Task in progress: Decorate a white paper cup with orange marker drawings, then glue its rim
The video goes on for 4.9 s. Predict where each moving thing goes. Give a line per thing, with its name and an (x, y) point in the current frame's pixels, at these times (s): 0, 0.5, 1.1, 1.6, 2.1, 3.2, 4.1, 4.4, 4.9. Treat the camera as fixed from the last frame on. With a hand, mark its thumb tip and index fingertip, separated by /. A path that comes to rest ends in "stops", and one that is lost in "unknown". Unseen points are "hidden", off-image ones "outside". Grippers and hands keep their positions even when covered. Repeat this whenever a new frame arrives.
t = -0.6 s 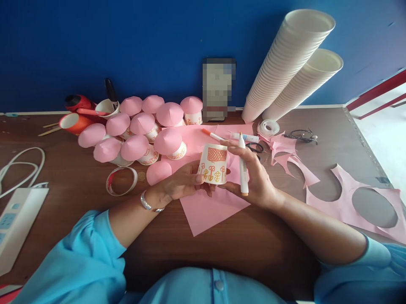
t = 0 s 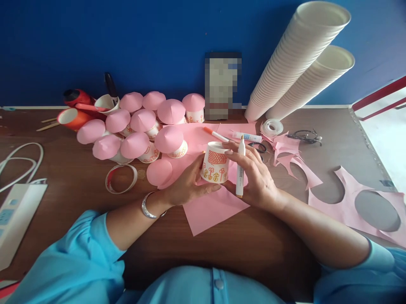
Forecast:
white paper cup with flower drawings: (216, 163) (209, 155) (211, 157) (211, 157) (212, 157) (212, 157) (212, 158) (212, 157) (210, 155)
thick white marker with orange end: (240, 167) (261, 195) (254, 201) (253, 200) (252, 199) (256, 198) stops
left hand: (223, 186)/(223, 154) (215, 174)/(215, 153) (218, 177)/(218, 155) (218, 178)/(217, 156) (217, 179)/(216, 157) (219, 178)/(219, 161) (218, 178)/(218, 159) (217, 178)/(216, 158) (217, 173)/(214, 158)
right hand: (221, 179)/(223, 154) (240, 187)/(228, 171) (233, 189)/(231, 188) (232, 187)/(229, 186) (232, 188)/(228, 188) (233, 186)/(230, 187) (234, 187)/(232, 188) (235, 187)/(232, 190) (235, 185)/(232, 185)

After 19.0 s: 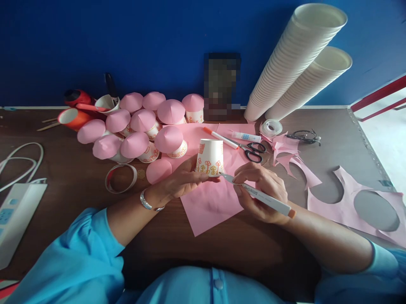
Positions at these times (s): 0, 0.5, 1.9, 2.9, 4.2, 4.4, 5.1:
thick white marker with orange end: (259, 195) (257, 195) (257, 169) (242, 163) (249, 196) stops
left hand: (212, 176)/(218, 163) (213, 177)/(219, 162) (208, 175)/(217, 160) (219, 183)/(223, 153) (214, 175)/(211, 155) stops
right hand: (238, 184)/(236, 187) (236, 184)/(233, 185) (231, 180)/(238, 156) (220, 178)/(226, 151) (234, 186)/(230, 185) (233, 185)/(228, 183) (234, 187)/(229, 187)

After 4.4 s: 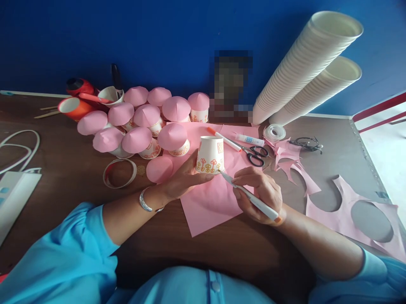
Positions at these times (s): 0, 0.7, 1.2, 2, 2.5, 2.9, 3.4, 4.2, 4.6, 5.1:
thick white marker with orange end: (252, 198) (253, 200) (257, 197) (255, 197) (258, 199) (261, 195) (257, 194) (256, 196) (258, 196) (264, 194)
left hand: (217, 177)/(214, 155) (218, 177)/(215, 157) (217, 176)/(216, 156) (217, 176)/(216, 155) (217, 178)/(217, 156) (214, 173)/(220, 156) (212, 173)/(220, 158) (215, 175)/(221, 161) stops
right hand: (236, 187)/(232, 185) (237, 189)/(233, 190) (241, 187)/(238, 187) (240, 187)/(236, 187) (241, 188)/(238, 189) (244, 185)/(241, 185) (242, 185)/(238, 185) (241, 186)/(237, 186) (242, 187)/(238, 188) (246, 185)/(244, 187)

